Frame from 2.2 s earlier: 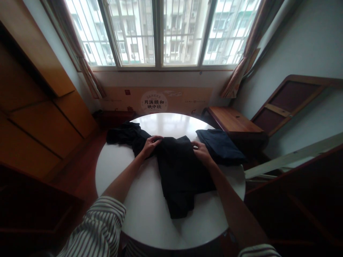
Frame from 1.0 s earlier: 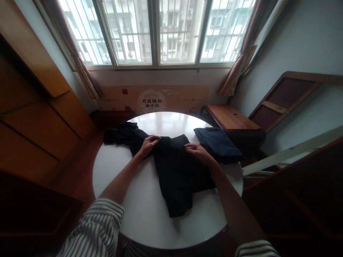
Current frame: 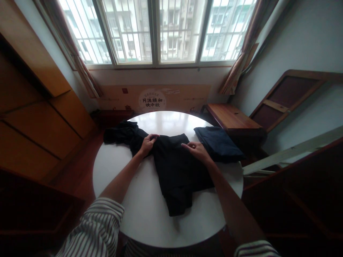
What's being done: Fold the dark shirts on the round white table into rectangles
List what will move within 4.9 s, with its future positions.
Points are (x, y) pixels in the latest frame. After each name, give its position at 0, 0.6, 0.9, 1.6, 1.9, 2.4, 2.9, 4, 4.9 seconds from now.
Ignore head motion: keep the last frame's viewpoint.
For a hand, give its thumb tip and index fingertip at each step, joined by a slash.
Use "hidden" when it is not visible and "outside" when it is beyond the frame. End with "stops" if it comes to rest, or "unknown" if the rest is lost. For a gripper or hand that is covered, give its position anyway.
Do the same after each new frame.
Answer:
left hand: (157, 138)/(159, 137) (158, 138)/(160, 138) (157, 138)/(160, 137) (157, 138)/(160, 138) (156, 139)/(160, 138) (174, 170)/(168, 168) (164, 193)/(163, 192) (202, 186)/(198, 176) (201, 189)/(201, 188)
right hand: (184, 144)/(188, 150) (179, 141)/(179, 140) (181, 132)/(179, 133) (201, 171)/(203, 169) (210, 172)/(214, 180) (194, 159)/(198, 164) (152, 143)/(157, 138) (179, 138)/(182, 134) unknown

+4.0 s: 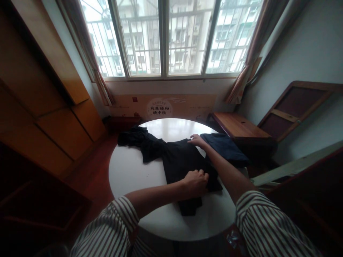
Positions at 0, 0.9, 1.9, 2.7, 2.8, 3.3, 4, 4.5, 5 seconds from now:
black short-sleeved shirt: (185, 167) (186, 168) (186, 175) (190, 175) (188, 174) (185, 172) (186, 174) (187, 173) (182, 160)
left hand: (208, 188)/(205, 179) (207, 191)/(208, 191) (178, 197)/(185, 192) (184, 206)/(185, 200) (187, 204)/(188, 199) (195, 199)/(198, 197) (169, 196)/(187, 194) (174, 186)/(179, 185) (170, 150)/(168, 154)

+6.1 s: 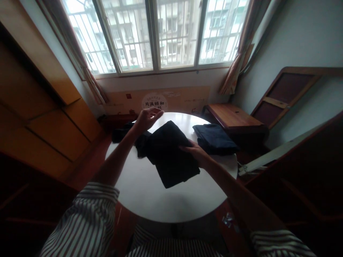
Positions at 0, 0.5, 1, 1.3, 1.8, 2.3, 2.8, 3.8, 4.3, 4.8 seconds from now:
black short-sleeved shirt: (171, 153) (179, 170) (179, 168) (181, 169) (181, 166) (181, 169) (179, 166) (182, 173) (185, 172) (214, 133)
left hand: (163, 115)/(162, 115) (161, 147)/(161, 149) (172, 146)/(171, 148) (167, 147)/(166, 145) (189, 181)/(182, 177) (189, 197)/(186, 195) (202, 191)/(201, 188) (167, 155)/(164, 156) (179, 158)/(177, 154) (203, 124)/(203, 128)
right hand: (179, 149)/(177, 142) (187, 163)/(190, 151) (177, 209)/(169, 186) (182, 230)/(172, 196) (200, 180)/(192, 177) (176, 145)/(180, 147) (181, 144)/(182, 146) (184, 159)/(186, 157) (194, 165)/(193, 149) (221, 125)/(221, 118)

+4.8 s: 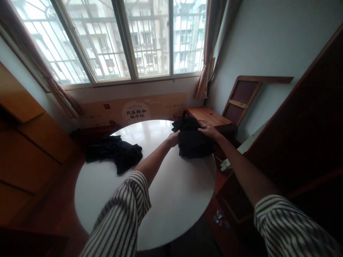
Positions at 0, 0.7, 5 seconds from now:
black collared polo shirt: (116, 151) (116, 151) (134, 155)
left hand: (182, 129)/(182, 134) (172, 142)/(178, 134) (125, 144)/(129, 143)
right hand: (197, 129)/(197, 122) (194, 151)/(194, 145) (153, 167)/(155, 143)

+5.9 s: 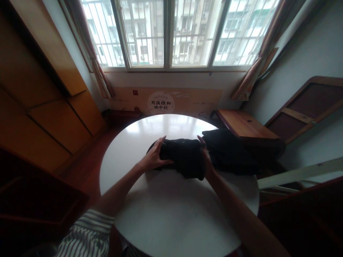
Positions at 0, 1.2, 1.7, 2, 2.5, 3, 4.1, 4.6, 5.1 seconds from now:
black collared polo shirt: (180, 156) (173, 151) (171, 151) (177, 149) (171, 169) (180, 202) (171, 178) (171, 179) (171, 182)
left hand: (171, 162)/(166, 137) (153, 148)/(158, 142) (156, 141)/(159, 140) (161, 150)/(160, 140) (152, 146)/(157, 154) (176, 165)/(176, 157) (141, 133)/(142, 129) (163, 157)/(158, 153) (164, 154)/(163, 141)
right hand: (201, 145)/(197, 137) (187, 154)/(194, 139) (189, 150)/(189, 143) (203, 143)/(199, 143) (197, 146)/(195, 145) (188, 154)/(186, 149) (193, 147)/(199, 136) (181, 162)/(188, 165) (189, 159)/(189, 151)

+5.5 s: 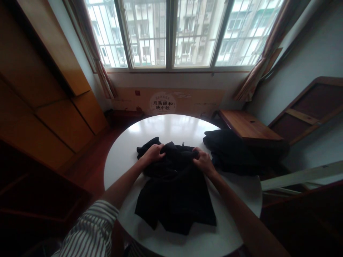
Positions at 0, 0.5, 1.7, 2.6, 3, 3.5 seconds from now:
black collared polo shirt: (174, 184) (169, 172) (167, 160) (170, 176) (170, 184) (166, 181)
left hand: (165, 152)/(164, 150) (153, 131)/(152, 130) (181, 206)/(185, 186) (123, 222)/(136, 214) (137, 150)/(135, 146) (125, 147)/(128, 143)
right hand: (193, 157)/(191, 153) (188, 139)/(186, 132) (186, 212)/(182, 181) unknown

